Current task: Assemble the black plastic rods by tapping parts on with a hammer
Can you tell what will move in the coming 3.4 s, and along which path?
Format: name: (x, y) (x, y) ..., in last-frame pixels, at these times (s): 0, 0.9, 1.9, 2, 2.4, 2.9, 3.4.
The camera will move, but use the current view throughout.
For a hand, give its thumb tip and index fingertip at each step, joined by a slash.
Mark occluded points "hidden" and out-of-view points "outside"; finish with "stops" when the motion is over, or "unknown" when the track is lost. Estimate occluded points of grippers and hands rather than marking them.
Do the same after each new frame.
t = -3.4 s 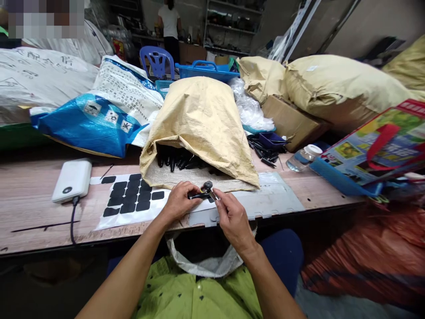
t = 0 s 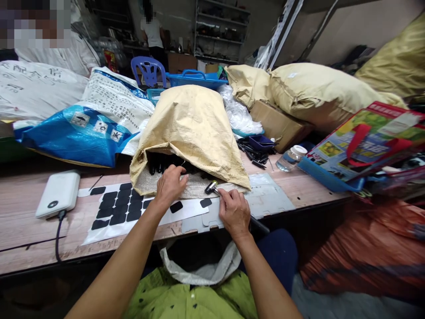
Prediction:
small metal hammer with black handle: (216, 191) (215, 191) (202, 200) (201, 203) (217, 193) stops
black plastic rod: hidden (193, 201) (190, 202) (188, 202) (192, 202) (192, 203) (219, 254)
left hand: (187, 175)/(185, 173) (194, 204)/(194, 200) (192, 206)/(194, 202) (192, 206)/(194, 201) (190, 207)/(191, 201) (191, 207)/(192, 202) (213, 254)/(213, 255)
right hand: (223, 197)/(219, 189) (223, 197)/(219, 189) (211, 210)/(203, 197) (211, 210)/(203, 199) (224, 198)/(220, 190) (227, 199)/(224, 191) (227, 199)/(224, 191)

